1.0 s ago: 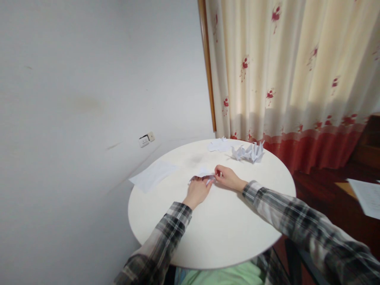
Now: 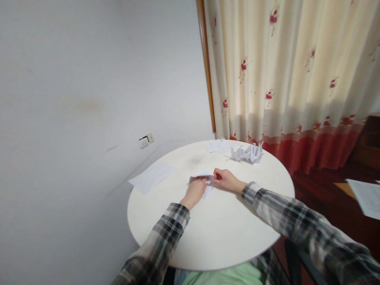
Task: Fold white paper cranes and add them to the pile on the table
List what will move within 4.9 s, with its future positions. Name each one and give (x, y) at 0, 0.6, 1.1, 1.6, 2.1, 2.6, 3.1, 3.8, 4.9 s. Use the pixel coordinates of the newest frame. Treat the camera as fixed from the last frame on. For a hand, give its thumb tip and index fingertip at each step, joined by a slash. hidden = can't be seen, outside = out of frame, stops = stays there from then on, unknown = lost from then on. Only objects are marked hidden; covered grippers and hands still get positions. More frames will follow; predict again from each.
left hand: (207, 183)/(209, 179) (207, 184)/(209, 180) (210, 185)/(213, 180) (212, 190)/(212, 181) (214, 192)/(214, 184) (216, 189)/(217, 186) (217, 190)/(217, 186) (219, 197)/(215, 183) (217, 195)/(212, 179)

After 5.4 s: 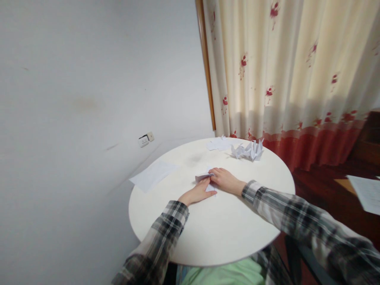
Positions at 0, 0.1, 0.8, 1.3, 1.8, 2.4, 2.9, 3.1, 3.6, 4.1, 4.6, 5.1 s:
left hand: (217, 193)/(214, 178) (216, 193)/(214, 178) (216, 189)/(215, 178) (214, 188)/(211, 177) (215, 190)/(213, 179) (214, 181)/(213, 184) (214, 180)/(212, 182) (214, 180)/(210, 184) (212, 182)/(213, 181) (209, 182)/(213, 180) stops
right hand: (212, 183)/(211, 181) (211, 183)/(212, 181) (210, 184)/(210, 182) (216, 175)/(215, 168) (214, 186)/(211, 170) (212, 186)/(207, 173) (210, 190)/(205, 177) (210, 190)/(205, 175) (210, 191)/(205, 175) (210, 190)/(205, 174) (210, 190)/(205, 174) (210, 182)/(205, 175)

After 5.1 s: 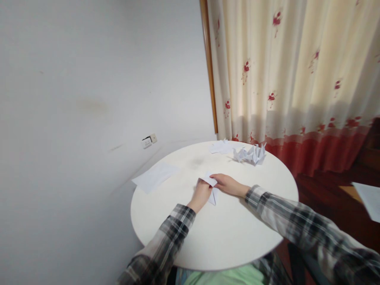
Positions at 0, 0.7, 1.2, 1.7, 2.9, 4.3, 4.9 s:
left hand: (211, 185)/(215, 182) (214, 183)/(215, 183) (213, 182)/(214, 182) (212, 183)/(213, 183) (216, 190)/(211, 190) (212, 178)/(212, 176) (208, 175)/(209, 175)
right hand: (214, 186)/(209, 179) (216, 187)/(211, 179) (216, 187)/(212, 178) (216, 183)/(212, 178) (218, 182)/(213, 179) (215, 189)/(213, 184) (215, 191)/(215, 187)

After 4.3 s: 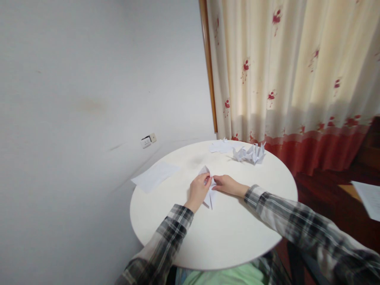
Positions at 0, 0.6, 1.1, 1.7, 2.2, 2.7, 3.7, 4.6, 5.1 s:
right hand: (214, 189)/(212, 184) (214, 191)/(214, 187) (213, 188)/(212, 186) (212, 186)/(215, 187) (213, 186)/(214, 186) (214, 187)/(216, 187) (215, 187)/(217, 188) stops

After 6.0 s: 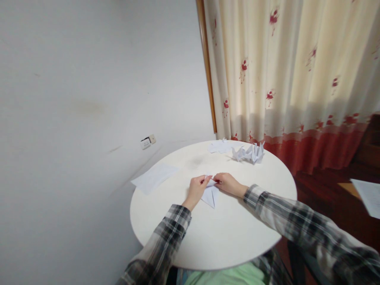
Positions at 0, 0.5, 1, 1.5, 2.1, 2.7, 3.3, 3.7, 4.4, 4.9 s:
partly folded white paper crane: (210, 191) (208, 189) (208, 186) (206, 176) stops
left hand: (211, 177)/(208, 187) (209, 181)/(208, 181) (204, 179)/(202, 166) (213, 188)/(216, 185) (213, 189)/(218, 186) stops
right hand: (217, 185)/(216, 186) (218, 183)/(213, 183) (218, 182)/(211, 178) (216, 179)/(216, 180) stops

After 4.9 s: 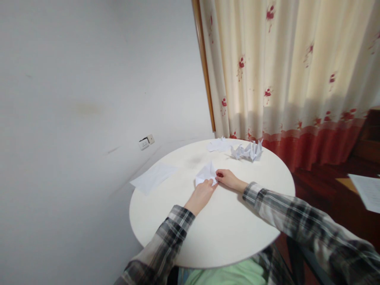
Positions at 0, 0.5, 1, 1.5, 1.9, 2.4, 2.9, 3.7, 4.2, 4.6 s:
left hand: (215, 190)/(218, 185) (214, 188)/(218, 186) (214, 188)/(218, 185) (214, 188)/(217, 187) (214, 186)/(218, 185) (203, 179)/(203, 176) (202, 181)/(201, 183) (206, 179)/(201, 171) (209, 186)/(205, 175) (210, 187)/(207, 177)
right hand: (217, 178)/(217, 179) (217, 178)/(217, 180) (217, 178)/(218, 180) (217, 178)/(218, 181) (217, 178)/(217, 180) (220, 176)/(218, 178) (216, 183)/(214, 182) (214, 191)/(211, 189) stops

